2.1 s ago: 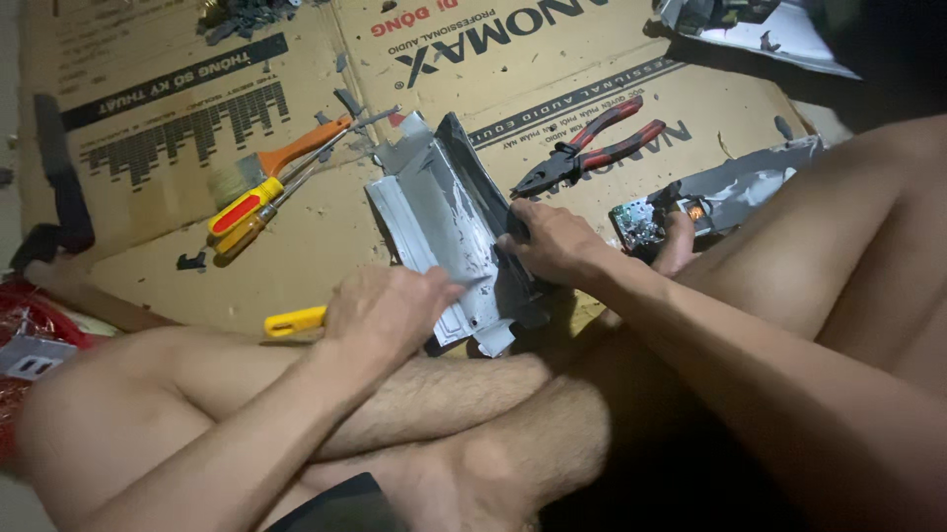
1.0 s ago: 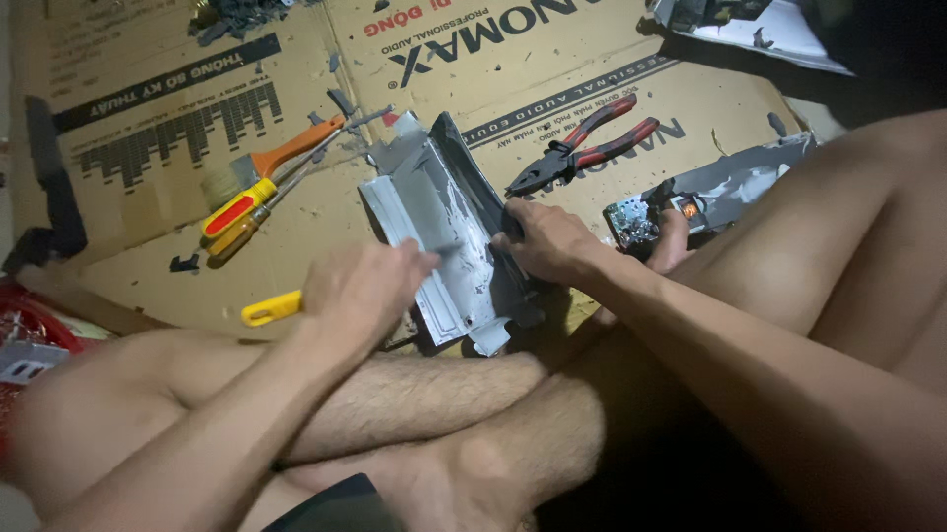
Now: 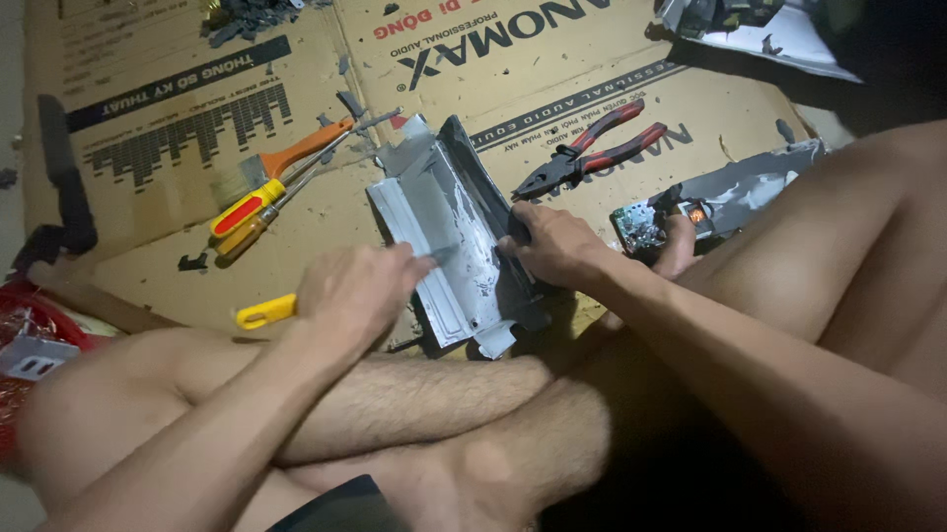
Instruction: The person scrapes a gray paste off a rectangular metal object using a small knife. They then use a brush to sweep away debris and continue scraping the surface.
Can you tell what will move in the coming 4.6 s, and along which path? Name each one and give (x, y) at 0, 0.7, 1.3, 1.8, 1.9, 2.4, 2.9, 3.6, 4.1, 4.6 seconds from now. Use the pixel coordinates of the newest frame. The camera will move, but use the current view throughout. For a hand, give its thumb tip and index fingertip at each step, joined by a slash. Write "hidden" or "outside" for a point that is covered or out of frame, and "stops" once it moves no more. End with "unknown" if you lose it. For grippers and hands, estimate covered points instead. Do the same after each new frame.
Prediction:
small knife with yellow handle: (287, 306) (305, 300) (300, 299) (337, 305) (347, 312) (342, 314) (354, 309) (313, 278) (330, 299) (333, 297)
left hand: (435, 273)/(408, 295) (434, 255)/(412, 273) (433, 242)/(407, 266) (441, 272)/(429, 291) (452, 279)/(437, 295) (471, 293)/(448, 314) (460, 295)/(451, 308) (432, 265)/(415, 286) (458, 261)/(429, 289) (465, 268)/(433, 294)

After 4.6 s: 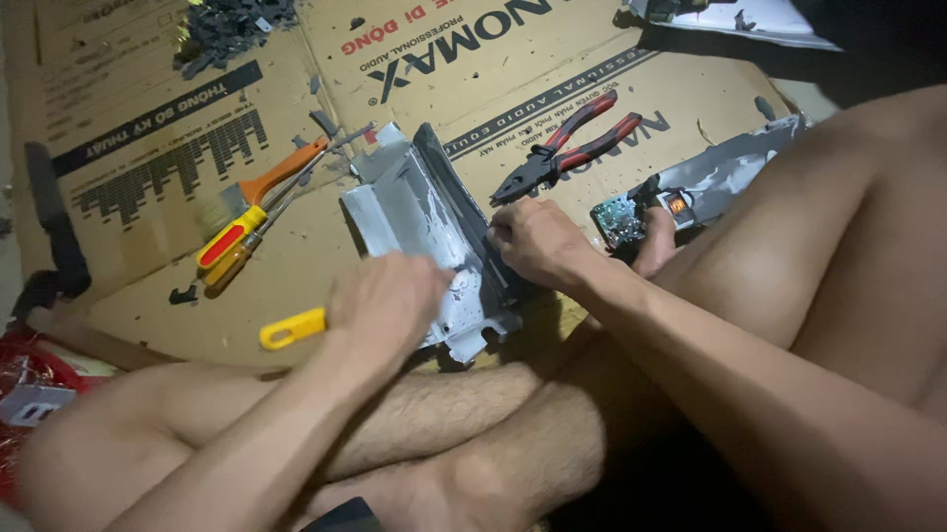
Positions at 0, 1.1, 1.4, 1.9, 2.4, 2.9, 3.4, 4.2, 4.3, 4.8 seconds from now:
small knife with yellow handle: (315, 321) (315, 296) stops
rectangular metal casing with gray paste: (431, 238) (422, 216) (421, 216) (418, 214) (419, 211) (423, 208) (417, 216) stops
screwdriver with amber handle: (252, 241) (252, 247) (253, 262) hidden hidden hidden hidden hidden hidden hidden
left hand: (445, 281)/(417, 308) (258, 265)/(240, 264) (259, 276)/(243, 277) (437, 334)/(440, 293) (458, 335)/(450, 295) (457, 273)/(455, 264) (452, 317)/(452, 297) (440, 333)/(437, 300) (441, 329)/(436, 292) (450, 303)/(439, 273)
right hand: (498, 235)/(487, 237) (483, 242)/(487, 246) (474, 279)/(479, 267) (464, 268)/(471, 267) (463, 266)/(478, 272) (466, 287)/(483, 288) (466, 270)/(476, 274) stops

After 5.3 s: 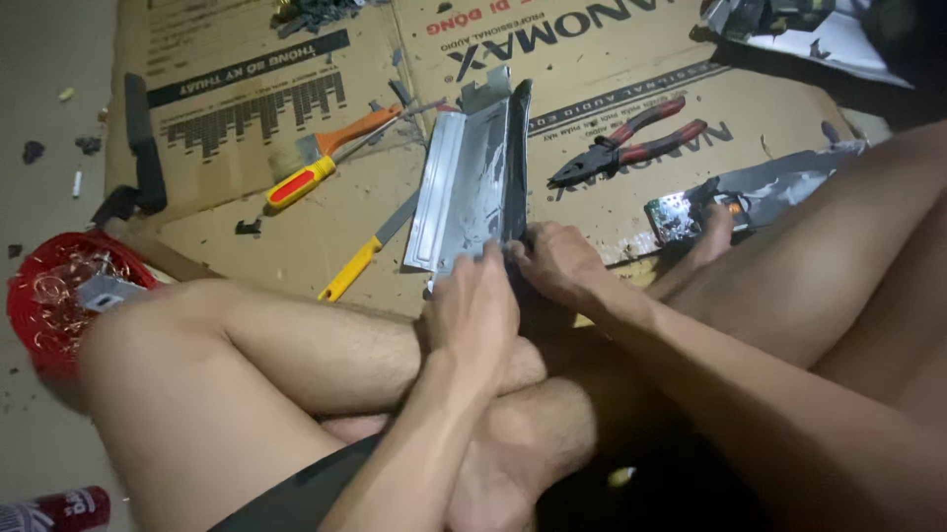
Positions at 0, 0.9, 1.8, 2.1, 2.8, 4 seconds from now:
left hand: (489, 278)/(487, 253) (504, 263)/(508, 252) (505, 268)/(497, 247) (508, 266)/(494, 240) (492, 259)/(497, 246) (479, 258)/(482, 256)

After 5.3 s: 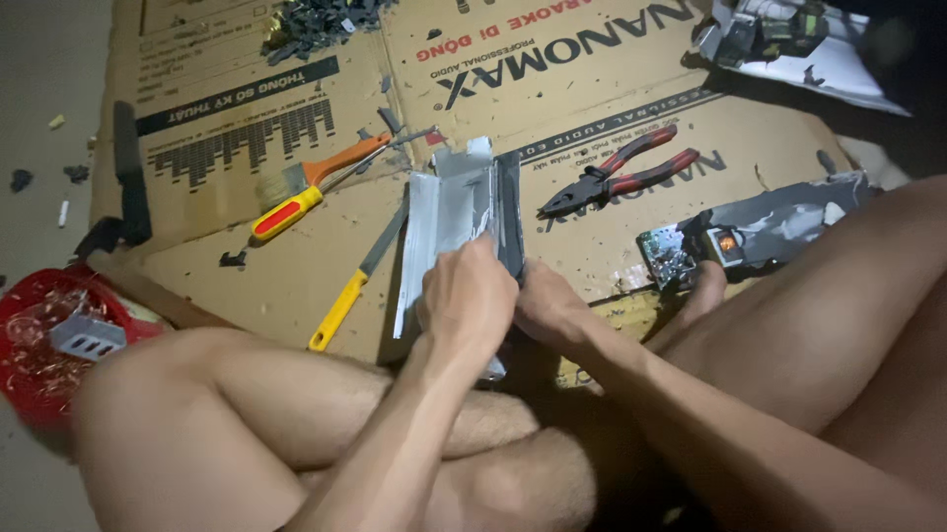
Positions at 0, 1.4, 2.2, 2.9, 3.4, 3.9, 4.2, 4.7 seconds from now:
left hand: (493, 272)/(490, 254) (506, 229)/(514, 223) (493, 215)/(505, 211) (475, 341)/(481, 325) (488, 310)/(477, 285) (493, 304)/(499, 290) (487, 302)/(495, 285) (479, 292)/(507, 287)
right hand: (495, 289)/(501, 298) (504, 289)/(503, 284) (499, 280)/(497, 286) (479, 301)/(479, 291) (483, 298)/(493, 287) (481, 300)/(490, 292) (480, 294)/(484, 290) (487, 292)/(488, 291)

